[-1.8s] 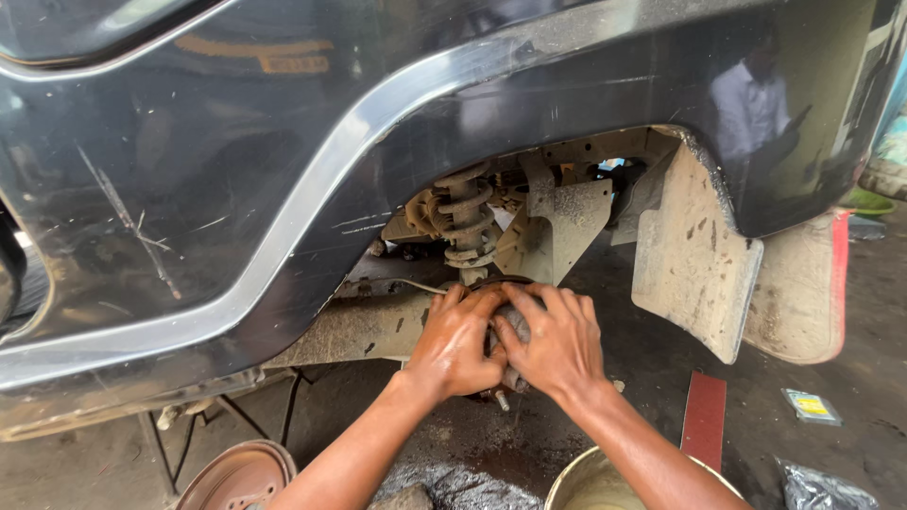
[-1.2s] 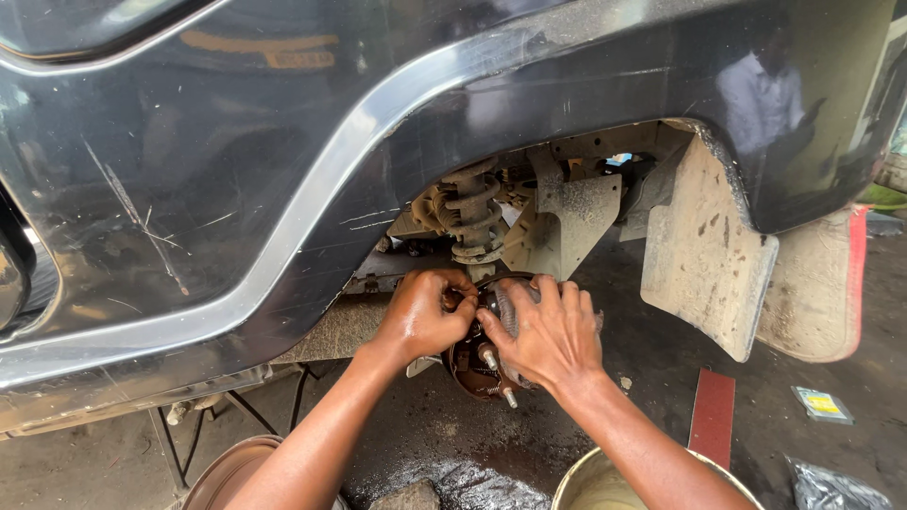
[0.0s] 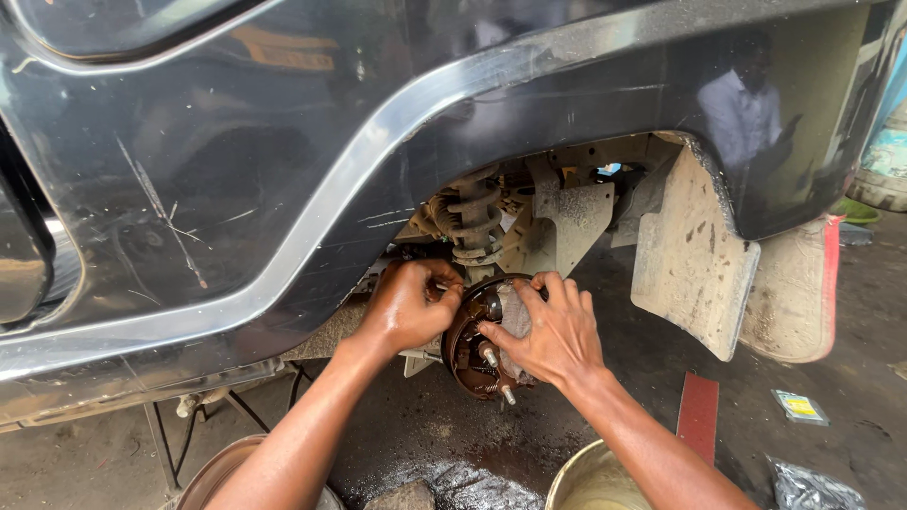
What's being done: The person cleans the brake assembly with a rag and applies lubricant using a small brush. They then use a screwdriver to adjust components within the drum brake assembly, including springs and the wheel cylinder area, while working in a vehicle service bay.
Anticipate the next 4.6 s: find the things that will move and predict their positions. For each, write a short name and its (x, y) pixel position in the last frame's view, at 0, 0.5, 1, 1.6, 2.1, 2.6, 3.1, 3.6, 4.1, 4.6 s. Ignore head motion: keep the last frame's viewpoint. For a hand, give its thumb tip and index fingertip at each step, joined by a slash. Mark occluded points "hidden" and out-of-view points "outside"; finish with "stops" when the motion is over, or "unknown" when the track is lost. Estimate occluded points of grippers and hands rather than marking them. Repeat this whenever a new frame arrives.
grey-brown cloth rag: (516, 323) (506, 319) (516, 313) (507, 317) (519, 346) (570, 343) (565, 355) (566, 365) stops
left hand: (451, 295)/(456, 288) (455, 297)/(462, 289) (441, 294)/(449, 281) (463, 305)/(468, 295) (486, 319)/(478, 299) (489, 318)/(481, 298) (489, 318)/(481, 294) (537, 303)/(548, 276) (544, 313)/(533, 283) (562, 309)/(524, 294)
right hand: (484, 333)/(523, 286) (474, 326)/(513, 276) (479, 329)/(527, 282) (477, 321)/(502, 287) (500, 316)/(523, 284) (598, 288)/(582, 266) (547, 285)/(548, 276) (559, 296)/(552, 285) (561, 294)/(553, 283) (562, 291)/(557, 279)

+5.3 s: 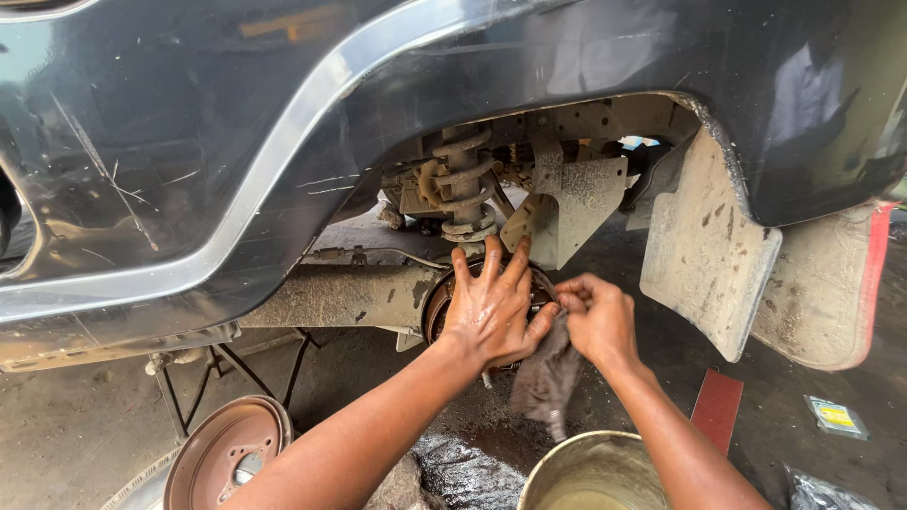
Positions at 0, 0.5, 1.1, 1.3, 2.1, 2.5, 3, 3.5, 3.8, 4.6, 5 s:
grey-brown cloth rag: (546, 375) (555, 373) (558, 368) (561, 368) (543, 370) (548, 358) (554, 358) (551, 352) (544, 356) (550, 364) (558, 349)
left hand: (552, 306)/(517, 266) (566, 328)/(507, 276) (521, 337)/(506, 266) (522, 337)/(518, 262) (517, 332)/(511, 260) stops
right hand: (565, 295)/(559, 287) (557, 285)/(555, 274) (537, 270)/(540, 258) (532, 266)/(536, 256) (554, 281)/(559, 283) (542, 268)/(543, 264) (530, 264)/(532, 256) (538, 268)/(540, 258) (543, 268)/(545, 263) (554, 276)/(554, 268) (543, 269)/(543, 259)

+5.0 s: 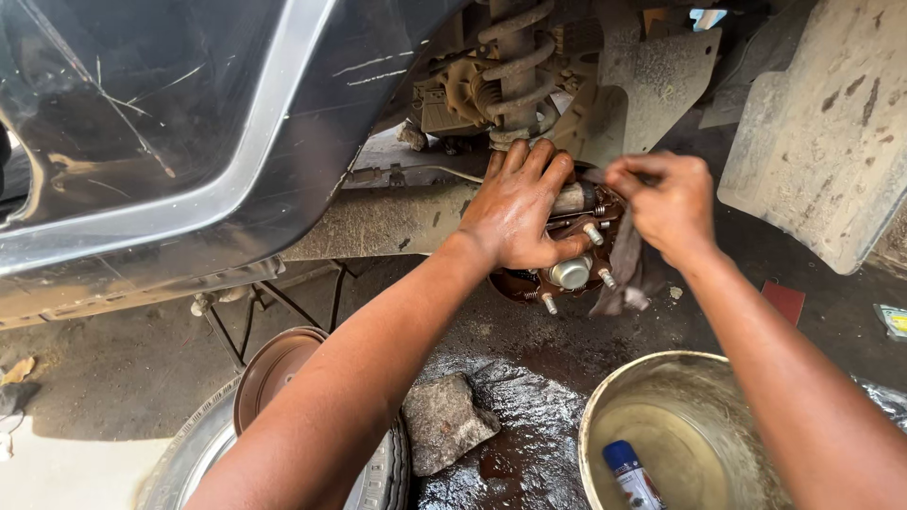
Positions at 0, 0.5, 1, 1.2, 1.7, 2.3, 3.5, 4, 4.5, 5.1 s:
grey-brown cloth rag: (624, 272) (619, 266) (627, 267) (622, 277) (630, 271) (616, 290) (610, 293) (609, 293) (612, 296) (622, 293)
left hand: (579, 248)/(565, 162) (580, 248)/(565, 159) (584, 243)/(568, 157) (577, 248)/(570, 160) (576, 243)/(566, 169) (573, 245)/(566, 175) (571, 243)/(566, 188) (570, 242)/(569, 178) (577, 237)/(567, 167) (583, 234)/(573, 163)
right hand: (608, 177)/(609, 165) (616, 179)/(620, 171) (621, 183)/(624, 177) (617, 178)/(619, 172) (617, 173)/(618, 168) (622, 186)/(624, 182) (622, 187)/(629, 183) (620, 185)/(630, 193) (621, 180)/(633, 190) (635, 182)/(638, 177)

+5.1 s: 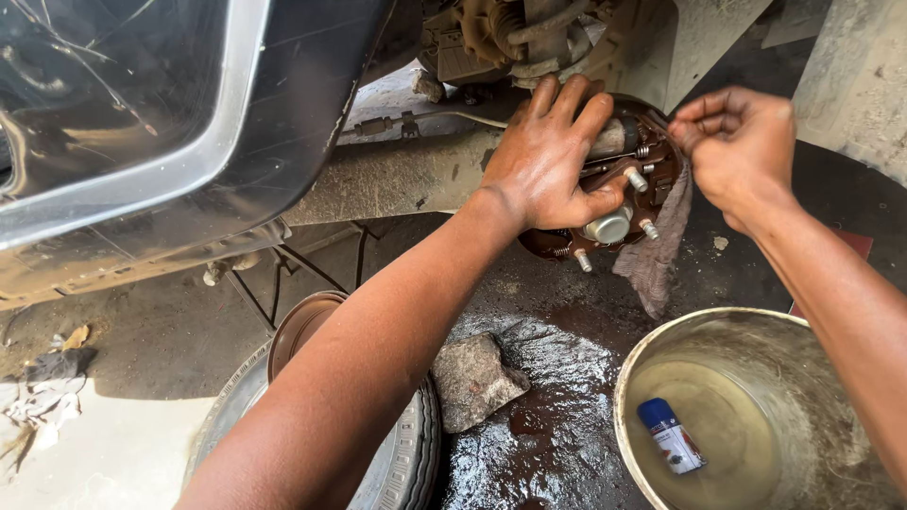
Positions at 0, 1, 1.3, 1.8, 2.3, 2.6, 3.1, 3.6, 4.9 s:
grey-brown cloth rag: (658, 252) (641, 260) (643, 263) (637, 261) (616, 306) (629, 336) (642, 328) (559, 356) (558, 362)
left hand: (613, 187)/(601, 104) (605, 185)/(594, 104) (606, 183)/(596, 101) (614, 183)/(601, 96) (600, 239)/(580, 173) (577, 322)/(573, 291) (669, 360)/(621, 301) (591, 329)/(554, 315) (583, 335)/(607, 319)
right hand: (675, 125)/(680, 118) (673, 136)/(680, 126) (673, 140)/(681, 128) (675, 130)/(684, 123) (659, 213)/(659, 203) (669, 261)/(678, 250) (674, 276)/(682, 267) (626, 393)/(615, 373) (668, 419)/(657, 404)

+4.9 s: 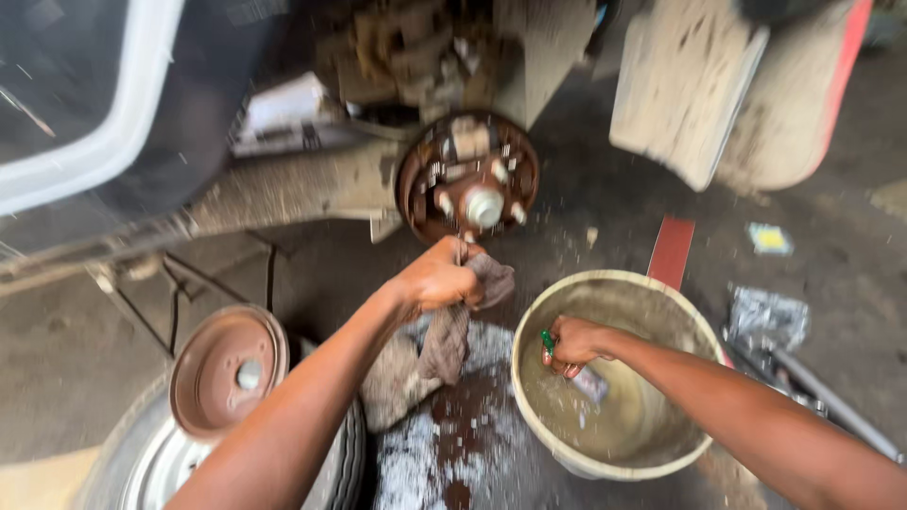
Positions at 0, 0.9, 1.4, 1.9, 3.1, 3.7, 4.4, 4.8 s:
grey-brown cloth rag: (456, 323) (498, 237) (506, 226) (503, 223) (516, 240) (558, 254) (538, 277) (557, 273)
small green-handled screwdriver: (550, 344) (615, 182) (613, 137) (590, 144) (577, 182) hidden hidden hidden
left hand: (474, 297)/(492, 284) (535, 157)/(547, 154) (530, 121)/(522, 109) (557, 131)/(546, 110) (568, 160)/(546, 141) (581, 171)/(581, 157) (587, 201)/(579, 181) (567, 201)/(564, 179)
right hand: (557, 372)/(549, 362) (601, 201)/(598, 186) (589, 135)/(591, 127) (570, 144)/(569, 142) (573, 185)/(569, 176) (571, 182)/(571, 146) (571, 196)/(573, 173) (575, 191)/(570, 177)

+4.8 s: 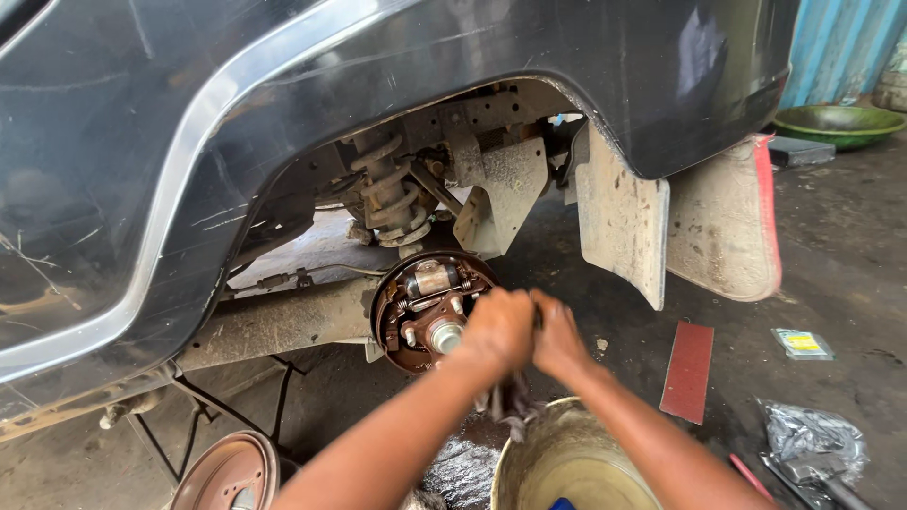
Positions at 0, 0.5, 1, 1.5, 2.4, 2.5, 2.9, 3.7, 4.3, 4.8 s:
grey-brown cloth rag: (510, 397) (467, 377) hidden hidden (527, 365) (522, 352) (542, 361) (541, 369) (534, 353) (544, 384)
small green-handled screwdriver: hidden hidden (535, 307) (541, 361) (539, 296) (529, 298) (548, 288) (539, 297) (531, 304) hidden
left hand: (515, 328)/(513, 307) (516, 379)/(510, 338) (522, 380)/(512, 326) (529, 392)/(535, 386) (521, 347)/(522, 354) (523, 337)/(527, 349) (509, 315)/(520, 318) (513, 317)/(541, 324) (507, 305)/(535, 308) (518, 312)/(550, 321)
right hand: (527, 315)/(521, 302) (512, 339)/(508, 344) (531, 310)/(531, 302) (515, 343)/(519, 362) (510, 302)/(513, 301) (512, 303)/(512, 304) (523, 299)/(534, 291) (517, 301)/(512, 278) (532, 302)/(529, 297) (525, 317)/(519, 300)

